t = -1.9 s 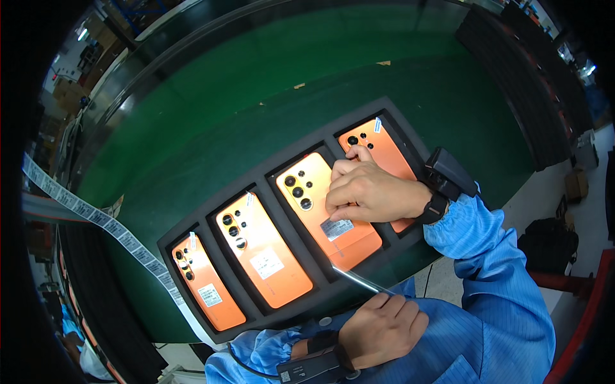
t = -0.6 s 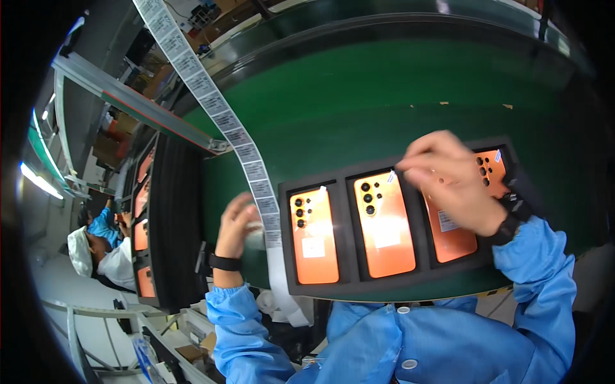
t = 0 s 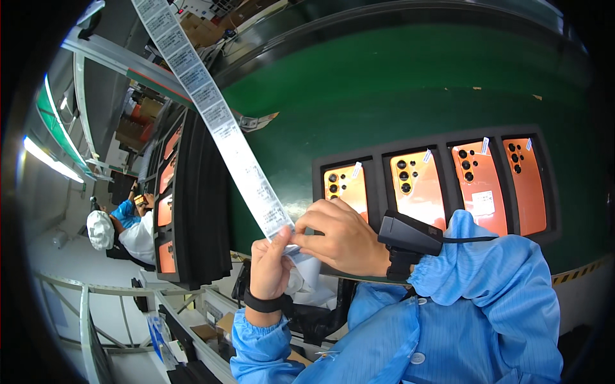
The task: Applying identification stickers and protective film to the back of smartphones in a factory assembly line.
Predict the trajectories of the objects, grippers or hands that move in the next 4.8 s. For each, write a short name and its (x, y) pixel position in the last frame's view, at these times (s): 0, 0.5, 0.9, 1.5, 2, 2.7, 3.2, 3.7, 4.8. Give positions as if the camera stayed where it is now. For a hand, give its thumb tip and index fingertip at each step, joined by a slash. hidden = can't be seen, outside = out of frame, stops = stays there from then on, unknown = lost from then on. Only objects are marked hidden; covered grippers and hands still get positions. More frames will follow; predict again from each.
long strip of barcode labels: (223, 130) (251, 111) (267, 113) stops
barcode sticker: (283, 235) (300, 238) (533, 127) (544, 185) (547, 175) (508, 226) (508, 226) (507, 225) hidden
clear protective film with pull tab: (526, 185) (526, 185) (526, 185) (506, 215) (504, 219) (473, 277) hidden hidden hidden
left hand: (281, 231)/(295, 236) (288, 221)/(304, 226) (269, 190)/(240, 168) (502, 180)/(508, 170) (512, 176)/(510, 171) (477, 339)/(490, 329) (478, 346)/(496, 334) (480, 343)/(498, 331) (517, 269)/(534, 254)
right hand: (301, 250)/(298, 237) (314, 253)/(310, 247) (543, 136)/(541, 121) (549, 192)/(549, 186) (556, 175)/(555, 167) (505, 224)/(508, 221) (502, 221)/(506, 221) (502, 219)/(506, 219) (542, 194)/(546, 177)

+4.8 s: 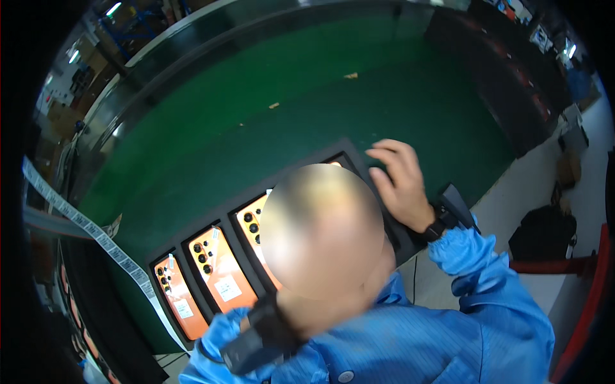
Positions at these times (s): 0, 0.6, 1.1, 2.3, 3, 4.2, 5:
long strip of barcode labels: (99, 235) (99, 235) hidden (84, 211) stops
black foam tray of four orange phones: (82, 328) (82, 328) (82, 328) (97, 315) (95, 318) (85, 274) (103, 249)
stack of black foam phone trays: (101, 312) (101, 312) (101, 312) (121, 306) (132, 325) (133, 295) (150, 284)
left hand: (371, 270)/(380, 249) (150, 178)/(127, 198) (170, 354)/(163, 379) (143, 382)/(139, 372) (169, 378)/(169, 367) (200, 324)/(236, 305) (136, 327)/(146, 316)
right hand: (378, 171)/(374, 153) (330, 85)/(314, 70) (166, 287)/(151, 276) (152, 346)/(162, 329) (117, 292)/(132, 288) (99, 122)/(104, 117) (174, 168)/(180, 171)

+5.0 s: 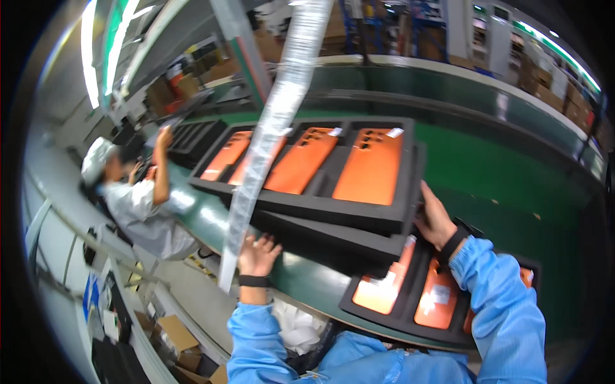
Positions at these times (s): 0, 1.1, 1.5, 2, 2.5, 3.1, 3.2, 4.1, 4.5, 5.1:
black foam tray of four orange phones: (418, 293) (418, 293) (418, 293) (418, 293) (418, 293) (446, 297) (443, 292) (448, 298) hidden hidden
black foam tray of four orange phones: (298, 163) (399, 125) (413, 133) (432, 137) (449, 145) (473, 157) (473, 157) (489, 199) (454, 294) (456, 287)
stack of black foam phone trays: (317, 226) (405, 185) (412, 193) (416, 193) (432, 201) (467, 181) stops
left hand: (243, 231)/(256, 233) (348, 193)/(364, 219) (404, 220)/(397, 218) (297, 153)/(300, 158) (314, 169)/(330, 173) (371, 211)/(353, 183) (366, 215)/(349, 180) (345, 181)/(356, 176) (333, 286)/(341, 267) (340, 275)/(337, 252)
right hand: (422, 181)/(411, 184) (495, 121)/(478, 130) (515, 151)/(497, 156) (528, 179)/(513, 185) (544, 207)/(531, 199) (549, 257)/(544, 250) (547, 262)/(543, 252) (567, 247)/(563, 235) (526, 341)/(537, 322) (535, 320)/(542, 304)

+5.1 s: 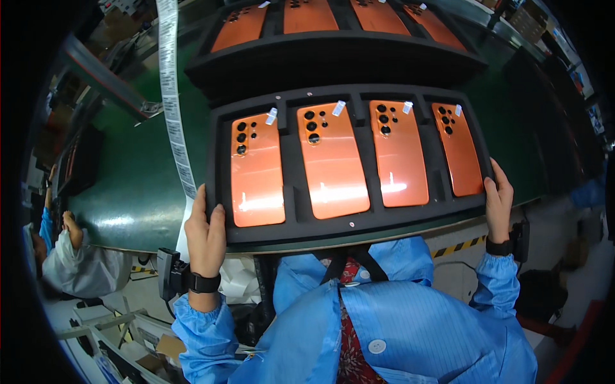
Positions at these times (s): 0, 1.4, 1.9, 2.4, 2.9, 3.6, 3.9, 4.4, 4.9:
long strip of barcode labels: (173, 120) (141, 116) (163, 128) (201, 69) (222, 39) (101, 139) (64, 244) (92, 187) (95, 179)
barcode sticker: hidden (196, 241) (196, 228) (277, 102) (293, 108) (261, 155) (254, 190) (257, 193) hidden
black foam tray of four orange phones: (357, 163) (331, 169) stops
clear protective film with pull tab: (257, 170) (257, 170) (257, 170) (257, 170) (261, 182) (224, 270) (240, 296) (245, 297) (248, 295)
left hand: (216, 208)/(204, 185) (180, 224)/(205, 231) (192, 227)/(215, 234) (221, 160)/(235, 145) (261, 138)/(269, 132) (225, 291)/(218, 281) (233, 330)/(223, 319) (228, 328)/(221, 314) (231, 327)/(223, 311)
right hand: (487, 178)/(488, 159) (207, 236)/(184, 216) (220, 236)/(206, 229) (300, 105)/(292, 84) (311, 113)/(310, 97) (274, 140)/(274, 139) (257, 175)/(261, 176) (259, 182)/(266, 180) unknown

